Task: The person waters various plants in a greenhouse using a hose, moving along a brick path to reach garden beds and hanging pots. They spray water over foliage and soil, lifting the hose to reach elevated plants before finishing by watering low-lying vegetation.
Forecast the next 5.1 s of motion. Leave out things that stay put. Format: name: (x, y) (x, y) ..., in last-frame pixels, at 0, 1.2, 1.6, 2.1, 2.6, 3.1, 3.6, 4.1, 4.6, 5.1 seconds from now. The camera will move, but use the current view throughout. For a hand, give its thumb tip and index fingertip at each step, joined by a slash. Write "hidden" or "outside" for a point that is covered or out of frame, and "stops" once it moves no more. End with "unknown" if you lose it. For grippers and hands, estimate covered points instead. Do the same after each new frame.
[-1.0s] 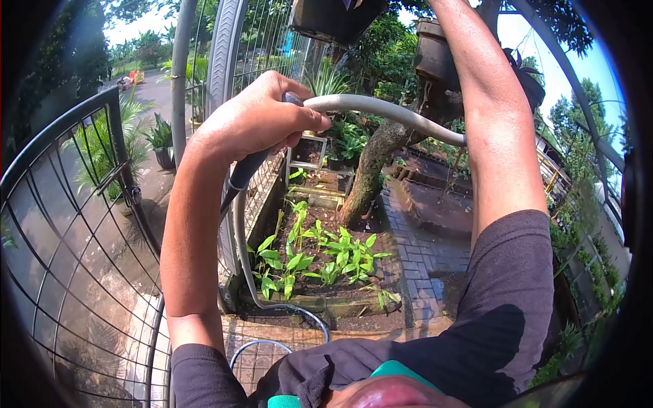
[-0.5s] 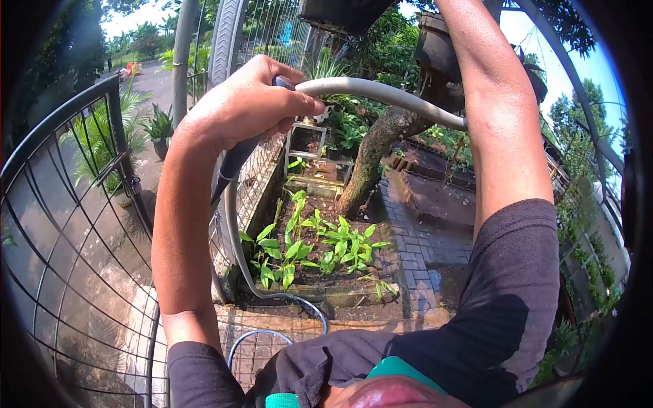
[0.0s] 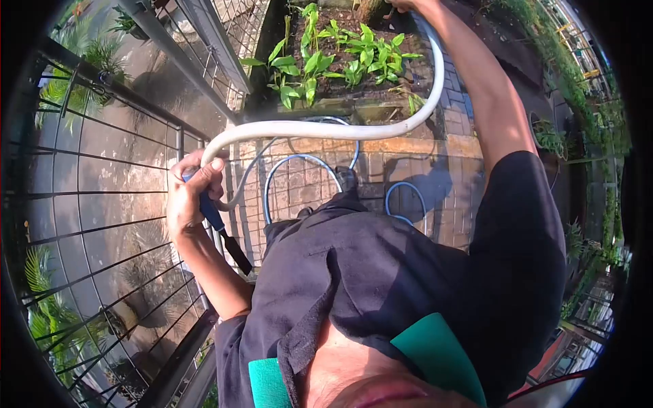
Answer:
grey and blue garden hose: (337, 131) (339, 191) (353, 188) (363, 167) (370, 149) (365, 155) (302, 229) (291, 249) (313, 252) (341, 256)
blue-handled garden knife: (215, 222) (303, 279) (321, 269) (334, 240) (334, 228) (310, 222) (223, 272) (214, 288) (234, 296) (271, 307)
left hand: (222, 176)/(224, 172) (318, 221)/(313, 220) (331, 215)/(323, 211) (348, 182)/(339, 179) (354, 163)/(347, 161) (341, 165)/(336, 162) (245, 233)/(243, 223) (236, 255)/(234, 247) (263, 262)/(260, 254) (293, 271)/(289, 262)
right hand: (383, 13)/(377, 6) (434, 98)/(431, 89) (401, 94)/(395, 85) (404, 92)/(399, 84) (406, 93)/(400, 85) (452, 111)/(452, 104) (368, 147)/(367, 136) (365, 159)/(367, 147) (371, 163)/(369, 152) (369, 163)/(366, 154)

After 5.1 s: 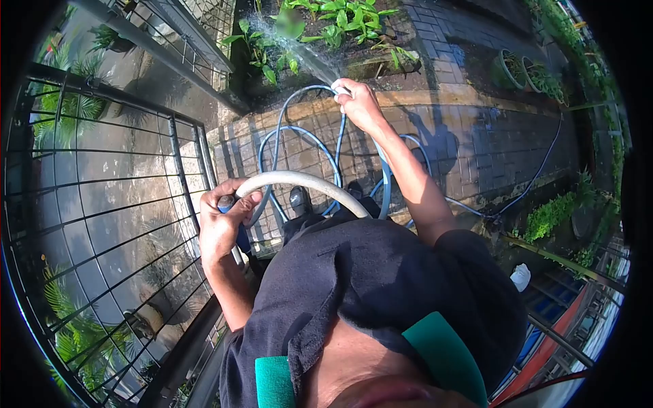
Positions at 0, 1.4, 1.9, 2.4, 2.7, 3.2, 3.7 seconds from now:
grey and blue garden hose: (318, 185) (405, 138) (379, 115) (380, 111) (388, 112) (373, 106) (352, 101)
blue-handled garden knife: (242, 238) (364, 188) (324, 168) (313, 148) (318, 135) (299, 130) (274, 129)
left hand: (260, 195)/(256, 187) (369, 134)/(362, 133) (329, 115)/(325, 113) (323, 101)/(318, 100) (333, 92)/(325, 90) (316, 91)/(304, 87) (292, 93)/(284, 93)
right hand: (339, 96)/(334, 88) (432, 103)/(428, 95) (382, 92)/(376, 87) (398, 97)/(396, 91) (426, 101)/(427, 94) (416, 79)/(415, 73) (391, 47)/(389, 41)

